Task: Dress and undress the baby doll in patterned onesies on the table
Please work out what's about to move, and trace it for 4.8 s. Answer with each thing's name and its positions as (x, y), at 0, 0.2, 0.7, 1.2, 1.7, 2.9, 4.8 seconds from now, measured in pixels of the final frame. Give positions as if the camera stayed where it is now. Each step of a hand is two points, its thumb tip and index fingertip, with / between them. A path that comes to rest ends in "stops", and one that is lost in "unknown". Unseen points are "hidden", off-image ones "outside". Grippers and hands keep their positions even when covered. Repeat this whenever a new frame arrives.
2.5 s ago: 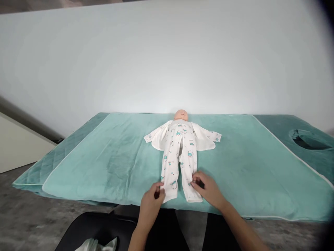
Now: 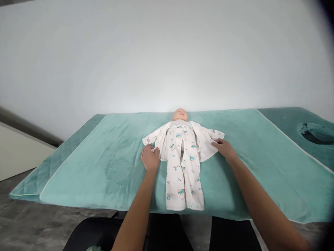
white patterned baby shirt: (182, 135) (181, 135) (175, 141) (173, 143) (174, 139) (173, 137) hidden
left hand: (156, 148)/(154, 147) (154, 148)/(152, 146) (151, 149)/(152, 146) (166, 145)/(170, 144) (167, 127)/(169, 125) (171, 121)/(174, 120) unknown
right hand: (212, 142)/(215, 144) (202, 133)/(202, 135) (170, 132)/(168, 128) (171, 122)/(167, 123) (174, 126)/(178, 127) (174, 121)/(174, 122) unknown

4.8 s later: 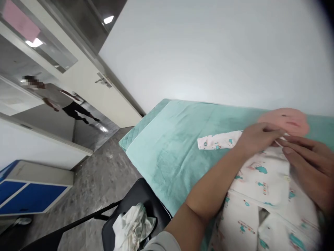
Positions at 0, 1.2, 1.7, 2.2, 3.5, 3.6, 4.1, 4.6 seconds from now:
white patterned baby shirt: hidden (269, 169) (270, 170) (275, 174) (284, 173) (284, 172) stops

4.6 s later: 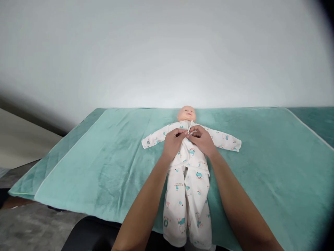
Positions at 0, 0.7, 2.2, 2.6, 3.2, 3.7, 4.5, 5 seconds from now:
left hand: (187, 132)/(188, 133) (187, 133)/(186, 129) (187, 126)/(188, 127) (186, 128)/(188, 127) (185, 127)/(186, 130) (182, 129)/(187, 126) (186, 126)/(185, 128) (179, 145)/(180, 141)
right hand: (187, 135)/(190, 133) (189, 135)/(191, 134) (191, 129)/(188, 127) (191, 128)/(189, 128) (190, 129)/(189, 129) (192, 130)/(186, 129) (192, 130)/(186, 130) (203, 127)/(200, 128)

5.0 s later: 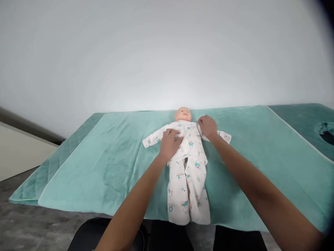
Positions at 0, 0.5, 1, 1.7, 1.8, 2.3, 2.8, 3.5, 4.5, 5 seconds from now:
white patterned baby shirt: (186, 141) (183, 141) (182, 141) (181, 141) (181, 141) (180, 142) (181, 142) (179, 143) stops
left hand: (180, 139)/(180, 135) (180, 140)/(180, 141) (179, 138)/(181, 140) (182, 139)/(183, 144) (183, 139)/(183, 143) (181, 139)/(182, 139) (184, 142)/(184, 143) (182, 142)/(182, 142) (183, 142)/(182, 143) (184, 143)/(183, 146)
right hand: (199, 123)/(197, 124) (183, 145)/(186, 144) (182, 141)/(186, 143) (184, 140)/(187, 144) (185, 142)/(186, 144) (188, 139)/(185, 139) (184, 143)/(187, 143) (183, 145)/(186, 145) (184, 146)/(185, 145) (182, 147)/(186, 144)

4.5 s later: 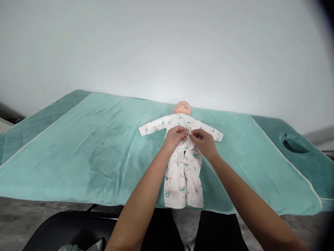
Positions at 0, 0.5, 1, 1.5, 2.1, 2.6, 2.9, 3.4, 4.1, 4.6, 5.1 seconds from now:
white patterned baby shirt: (183, 132) (183, 132) (183, 132) (183, 132) (179, 133) (184, 133) (184, 133) (185, 135) (185, 135) (186, 139) (192, 141)
white patterned baby pants: (184, 177) (184, 177) (184, 177) (184, 177) (184, 177) (184, 177) (184, 177) (184, 178) (190, 192) (195, 201) (195, 201)
left hand: (190, 131)/(188, 132) (192, 132)/(188, 135) (189, 132)/(185, 130) (186, 133)/(185, 130) (140, 131)/(140, 129) (165, 151)/(166, 146) (167, 149)/(167, 149) (174, 207)/(171, 192) (174, 223)/(178, 220) (163, 162)/(164, 155) (164, 162)/(165, 160)
right hand: (191, 134)/(190, 135) (187, 136)/(191, 134) (186, 138)/(189, 135) (188, 133)/(187, 135) (216, 134)/(218, 136) (196, 151)/(196, 145) (195, 152)/(191, 152) (191, 209)/(194, 195) (207, 234)/(199, 241) (199, 163)/(198, 158) (206, 164)/(204, 159)

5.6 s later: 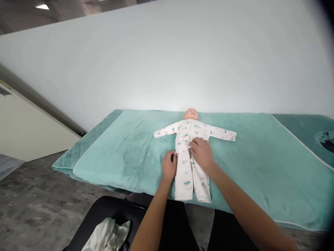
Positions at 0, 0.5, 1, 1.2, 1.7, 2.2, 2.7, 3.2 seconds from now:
white patterned baby shirt: (192, 135) (198, 135) (198, 135) (198, 135) (198, 135) (198, 135) (209, 126) (212, 127)
white patterned baby pants: (192, 175) (192, 175) (192, 175) (198, 173) (199, 174) (209, 168) stops
left hand: (175, 154)/(176, 154) (174, 156)/(176, 155) (177, 160)/(178, 159) (189, 179)/(185, 172) (187, 187)/(188, 181) (189, 145)/(186, 141) (200, 136)/(197, 130) (191, 141)/(191, 140)
right hand: (193, 147)/(190, 147) (201, 157)/(198, 150) (203, 171)/(203, 168) (202, 194)/(208, 192) (207, 199)/(208, 203) (223, 142)/(223, 140) (219, 132)/(217, 128) (224, 147)/(224, 142)

